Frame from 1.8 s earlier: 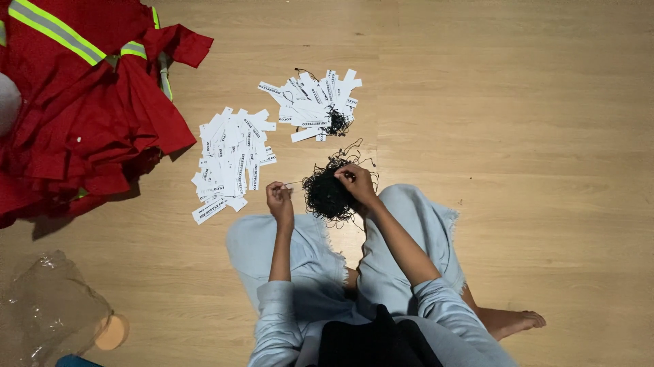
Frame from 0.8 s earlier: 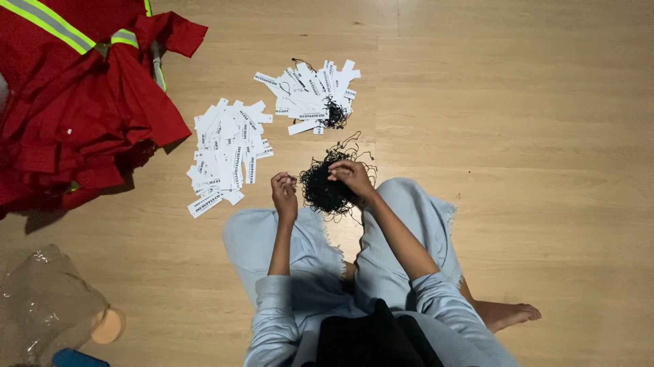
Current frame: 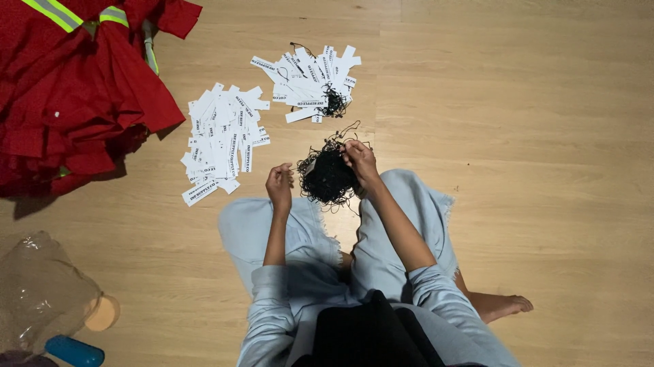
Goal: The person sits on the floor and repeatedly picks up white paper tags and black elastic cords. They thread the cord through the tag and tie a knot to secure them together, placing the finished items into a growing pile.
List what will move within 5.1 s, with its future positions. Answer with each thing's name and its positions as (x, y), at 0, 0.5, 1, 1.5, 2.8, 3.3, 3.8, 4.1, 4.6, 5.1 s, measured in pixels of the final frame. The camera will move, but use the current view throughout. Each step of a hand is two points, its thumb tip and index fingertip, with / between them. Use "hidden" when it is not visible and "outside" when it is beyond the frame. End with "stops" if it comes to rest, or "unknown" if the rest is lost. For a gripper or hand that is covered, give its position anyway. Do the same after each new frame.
white paper tag: (291, 176) (295, 177) (298, 178) (303, 175) (312, 179) (314, 186) stops
black elastic cord: (315, 159) (315, 159) (313, 164) (317, 161) (314, 168) stops
left hand: (285, 166)/(288, 166) (276, 166)/(279, 168) (283, 166)/(284, 169) (295, 167)/(297, 163) (305, 170)/(305, 169) (313, 173)/(313, 172) stops
right hand: (346, 143)/(345, 143) (339, 151)/(339, 145) (333, 156)/(334, 151) (337, 150)/(338, 146) (322, 165)/(322, 159) (317, 170)/(316, 164) stops

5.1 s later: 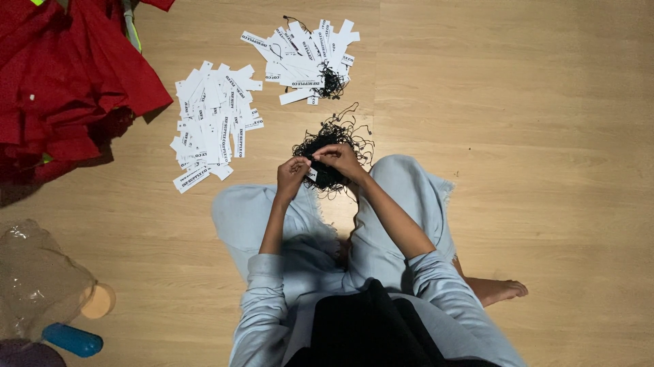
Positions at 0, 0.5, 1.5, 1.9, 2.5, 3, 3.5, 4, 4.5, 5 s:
white paper tag: (312, 174) (312, 175) (312, 167) (318, 87) hidden hidden hidden hidden hidden hidden
black elastic cord: (312, 159) (310, 159) (324, 146) (318, 67) hidden hidden hidden hidden hidden hidden
black elastic cord: hidden hidden hidden hidden hidden (322, 167) (321, 168) (318, 169) (308, 159) (303, 159)
left hand: (310, 161)/(310, 161) (311, 162)/(311, 161) (326, 173)/(317, 155) (320, 171)/(315, 168) (319, 166)/(317, 162) (322, 168)/(321, 166) (320, 165)/(320, 162) (311, 162)/(313, 161) (283, 153)/(283, 150) (273, 152)/(273, 147)
right hand: (314, 158)/(313, 152) (314, 159)/(311, 153) (327, 139)/(327, 133) (316, 57)/(315, 53) (330, 118)/(330, 113) (325, 167)/(320, 163) (324, 170)/(321, 168) (319, 173)/(320, 172) (326, 161)/(324, 156) (325, 167)/(324, 161)

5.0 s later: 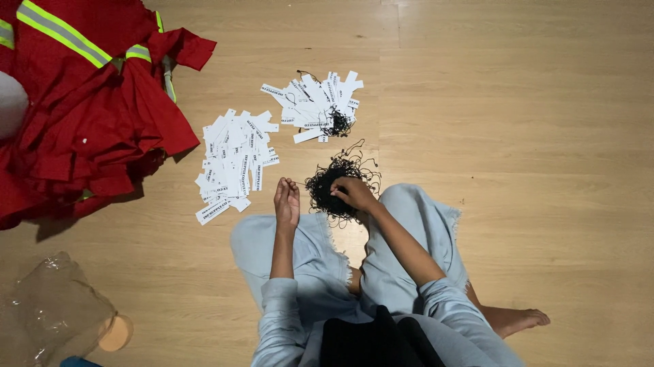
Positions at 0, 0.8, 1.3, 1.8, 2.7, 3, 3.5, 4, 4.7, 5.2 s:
black elastic cord: (312, 187) (323, 183) (329, 190) (330, 193) (318, 187) (310, 187) (312, 179) (317, 174) (319, 193) (324, 197)
left hand: (285, 181)/(285, 178) (306, 185)/(303, 178) (332, 199)/(329, 188) (333, 199)/(332, 193) (301, 184)/(308, 182) (285, 183)/(290, 180) (283, 184)/(281, 177) (282, 184)/(280, 177) (319, 196)/(321, 188) (291, 191)/(293, 184)
right hand: (332, 193)/(331, 188) (345, 190)/(343, 188) (329, 193)/(325, 185) (326, 191)/(325, 178) (329, 193)/(326, 187) (330, 188)/(327, 185) (340, 178)/(338, 171) (352, 164)/(355, 157) (317, 197)/(314, 195) (323, 199)/(322, 197)

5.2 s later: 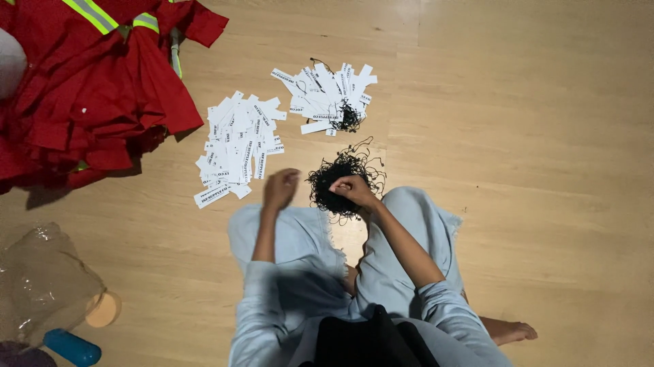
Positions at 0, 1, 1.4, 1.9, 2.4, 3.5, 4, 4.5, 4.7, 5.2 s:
black elastic cord: (331, 190) (331, 184) (336, 176) (336, 176) (331, 180) (320, 168) (322, 168) (326, 172) stops
white paper tag: hidden (255, 163) (309, 179) (326, 185) (328, 198) (296, 188) (298, 179) (318, 183) (321, 182) (324, 182)
left hand: (297, 179)/(299, 172) (263, 166)/(256, 163) (310, 182)/(308, 169) (327, 186)/(328, 173) (328, 182)/(330, 177) (288, 174)/(288, 170) (293, 172)/(293, 173) (303, 175)/(302, 175) (310, 176)/(311, 172) (325, 182)/(319, 174)
right hand: (330, 192)/(329, 189) (330, 186)/(329, 180) (337, 174)/(336, 168) (336, 176)/(337, 174) (333, 180)/(333, 177) (350, 165)/(352, 161) (354, 163)/(353, 154) (346, 168)/(345, 156) (342, 171)/(343, 163) (334, 176)/(334, 171)

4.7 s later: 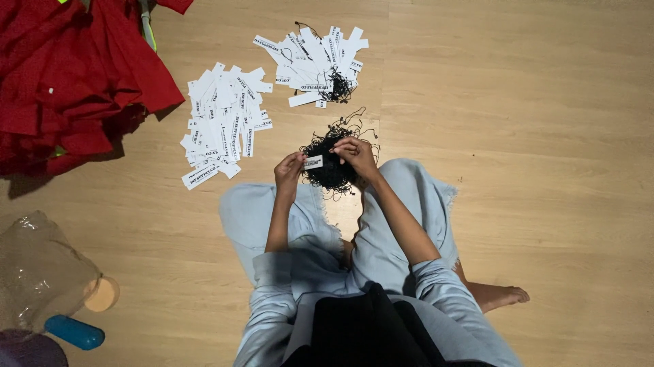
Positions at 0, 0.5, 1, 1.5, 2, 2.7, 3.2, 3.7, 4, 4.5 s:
black elastic cord: (319, 151) (320, 155) (318, 158) (318, 159) (318, 160) (326, 158) (330, 146) (332, 44) hidden hidden
white paper tag: (313, 162) (316, 162) (315, 164) (316, 164) (316, 164) (308, 172) (316, 166) (328, 58) hidden hidden
left hand: (301, 156)/(302, 152) (317, 162)/(310, 154) (318, 163)/(311, 155) (318, 164)/(310, 156) (319, 165)/(311, 157) (326, 165)/(324, 169) (323, 163)/(319, 156) (332, 168)/(328, 165) (330, 164)/(329, 164) (323, 162)/(323, 161)
right hand: (333, 149)/(334, 141) (326, 156)/(325, 150) (324, 159)/(323, 153) (323, 160)/(322, 153) (323, 162)/(320, 156) (327, 154)/(327, 149) (334, 137)/(334, 131) (336, 34)/(332, 35) (336, 89)/(334, 82) (325, 153)/(319, 153)

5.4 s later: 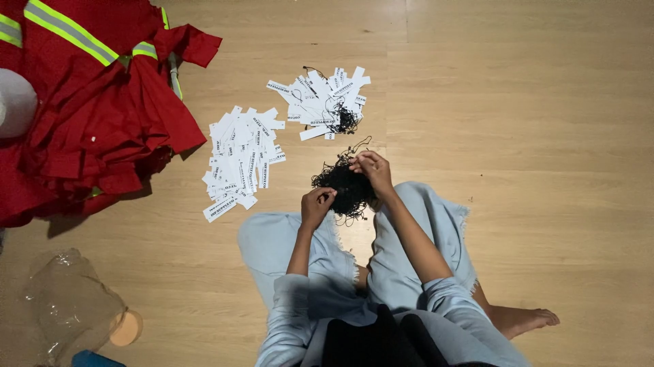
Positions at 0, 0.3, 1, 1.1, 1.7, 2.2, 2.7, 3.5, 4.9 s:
black elastic cord: (344, 174) (356, 169) (342, 180) (336, 184) (329, 186) stops
white paper tag: hidden hidden hidden hidden hidden hidden hidden (238, 175) (260, 179)
left hand: (336, 192)/(334, 191) (335, 192)/(335, 190) (333, 191)/(330, 190) (332, 190)/(331, 189) (311, 184)/(311, 179) (242, 190)/(230, 184) (240, 186)/(226, 182) (240, 187)/(235, 187) (264, 181)/(257, 174)
right hand: (360, 157)/(358, 153) (383, 146)/(381, 144) (350, 171)/(349, 162) (338, 178)/(334, 172) (331, 184)/(329, 185) stops

